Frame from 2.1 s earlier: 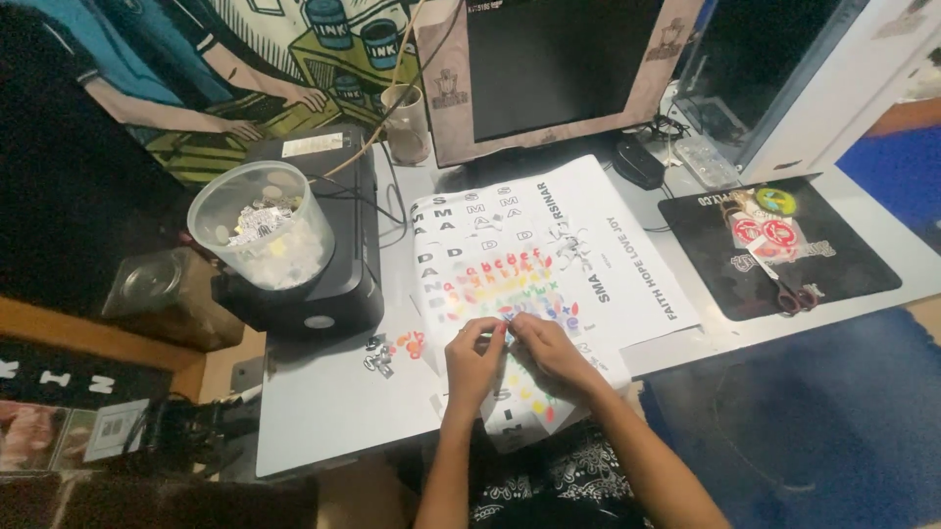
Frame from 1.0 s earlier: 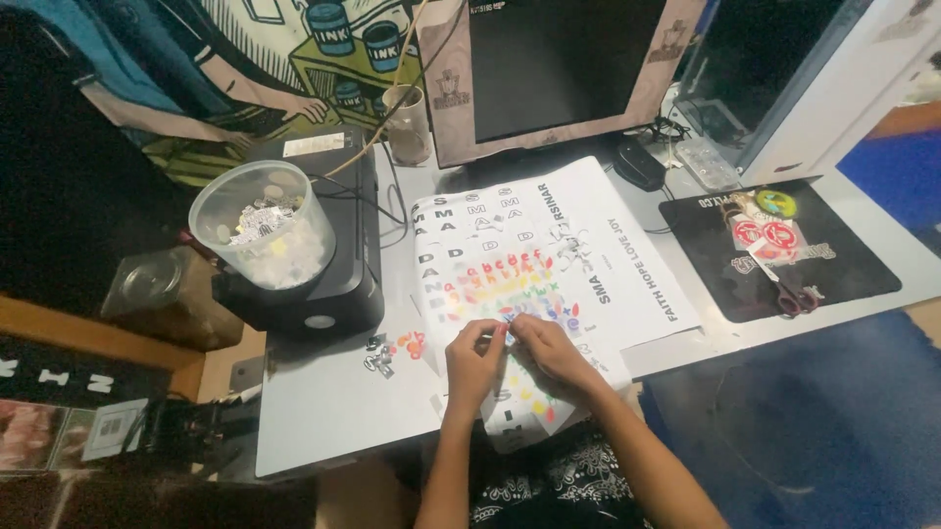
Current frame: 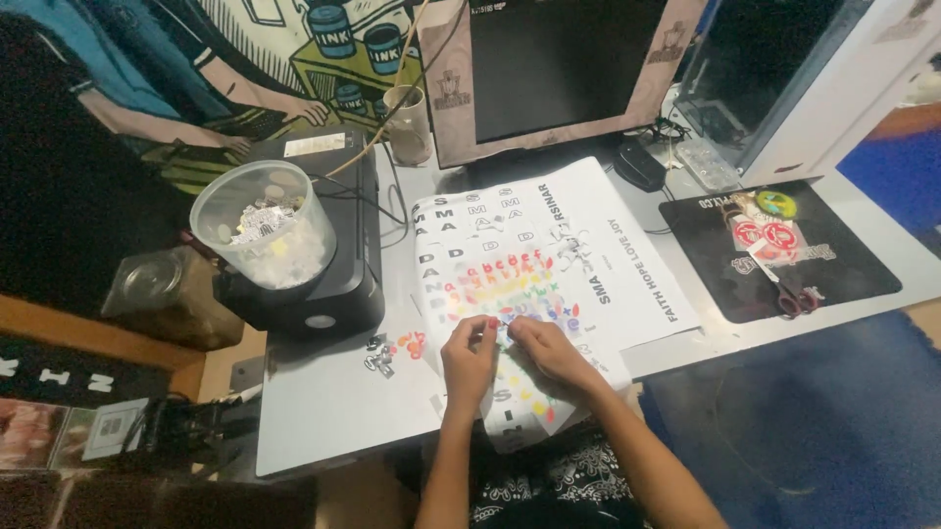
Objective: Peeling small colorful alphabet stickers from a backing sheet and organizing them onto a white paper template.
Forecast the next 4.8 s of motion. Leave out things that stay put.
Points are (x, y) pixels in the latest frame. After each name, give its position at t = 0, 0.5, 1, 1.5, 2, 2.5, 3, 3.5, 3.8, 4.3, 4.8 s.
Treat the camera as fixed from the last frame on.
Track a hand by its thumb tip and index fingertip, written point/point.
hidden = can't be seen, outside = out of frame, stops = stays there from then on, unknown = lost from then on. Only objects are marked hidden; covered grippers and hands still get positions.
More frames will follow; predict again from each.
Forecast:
colorful alphabet sticker sheet: (516, 307) (516, 307) (516, 307) (516, 307) (516, 307) (516, 307) (516, 307) (503, 323) (505, 316) stops
small metal hand tool: (512, 328) (515, 320) (530, 315) (534, 311) (534, 315) (534, 317) (533, 317) (534, 319) (532, 318) stops
small orange letter sticker: (494, 322) (496, 322) (505, 325) (500, 323) (400, 346) (399, 358) (399, 356) hidden hidden hidden hidden
left hand: (495, 319)/(495, 321) (495, 320)/(495, 321) (507, 325)/(505, 328) (500, 325)/(502, 325) (400, 358)/(400, 353) (399, 366)/(401, 365) (399, 364)/(396, 360) (485, 338)/(479, 325) (493, 341)/(476, 322) (517, 356)/(489, 321) (517, 351)/(489, 320)
right hand: (510, 327)/(511, 343) (514, 329)/(508, 344) (509, 330)/(510, 330) (517, 314)/(515, 317) (516, 318)/(514, 318) (519, 319)/(514, 321) (517, 320)/(515, 321) (516, 317)/(515, 320) (547, 297)/(530, 302) (526, 309)/(536, 292) (525, 324)/(518, 306)

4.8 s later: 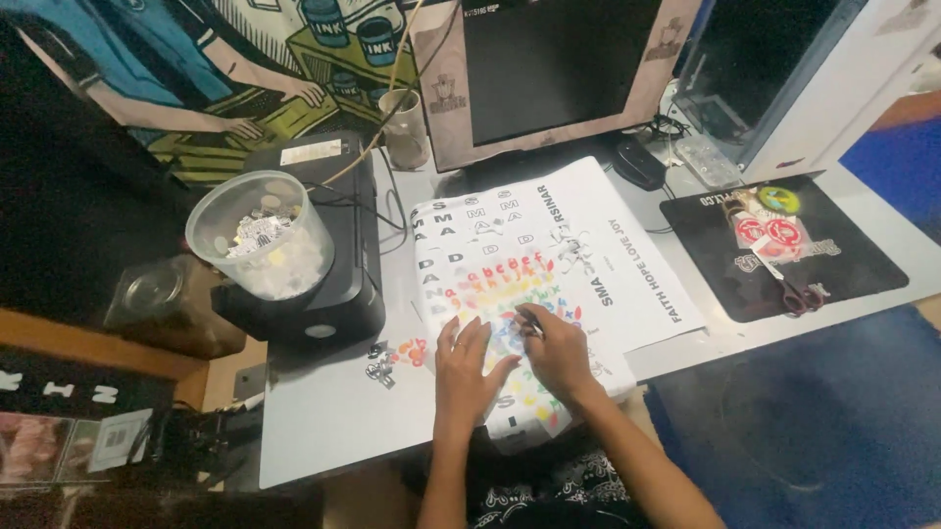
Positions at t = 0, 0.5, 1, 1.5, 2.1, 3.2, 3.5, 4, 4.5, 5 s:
small metal hand tool: (528, 319) (549, 325) (549, 321) (549, 323) (522, 346) (554, 300) (586, 306) (532, 346) (522, 327) (511, 340)
left hand: (518, 356)/(489, 326) (492, 343)/(489, 339) (480, 341)/(477, 329) (480, 342)/(478, 328) (487, 344)/(481, 322) (479, 344)/(477, 330) (490, 349)/(488, 336) (477, 343)/(473, 327) (488, 331)/(477, 318) (496, 335)/(485, 324)
right hand: (526, 329)/(519, 311) (526, 321)/(525, 312) (527, 318)/(527, 307) (521, 323)/(526, 307) (505, 357)/(504, 340) (542, 293)/(532, 296) (606, 275)/(595, 271) (510, 365)/(524, 323) (519, 333)/(508, 321) (513, 342)/(496, 358)

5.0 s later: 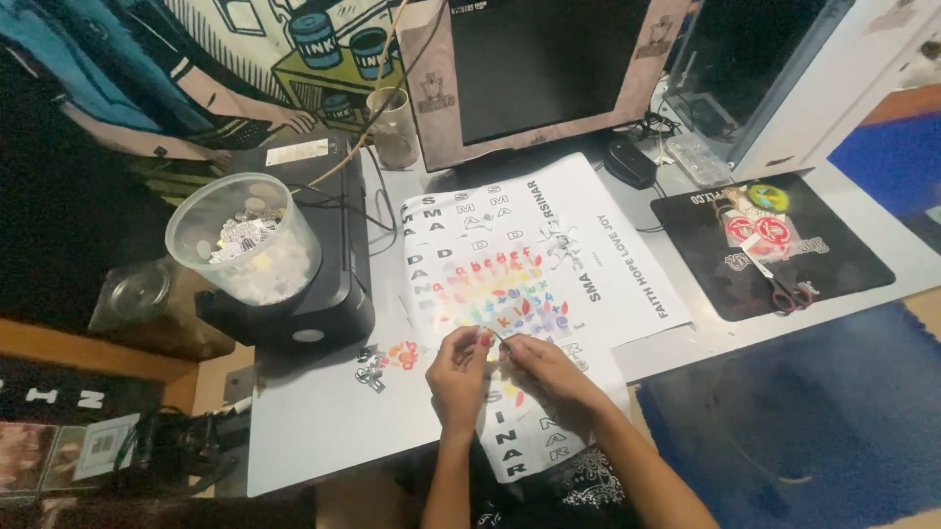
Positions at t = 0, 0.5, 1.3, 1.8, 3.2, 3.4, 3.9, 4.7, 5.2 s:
small metal hand tool: (503, 342) (507, 338) (506, 336) (505, 336) (518, 328) (521, 328) (506, 343) stops
right hand: (505, 345)/(488, 361) (515, 341)/(503, 364) (515, 343)/(503, 362) (512, 343)/(501, 364) (502, 356)/(503, 358) (510, 346)/(508, 347) (507, 352)/(498, 365) (506, 352)/(499, 372) (506, 347)/(504, 371)

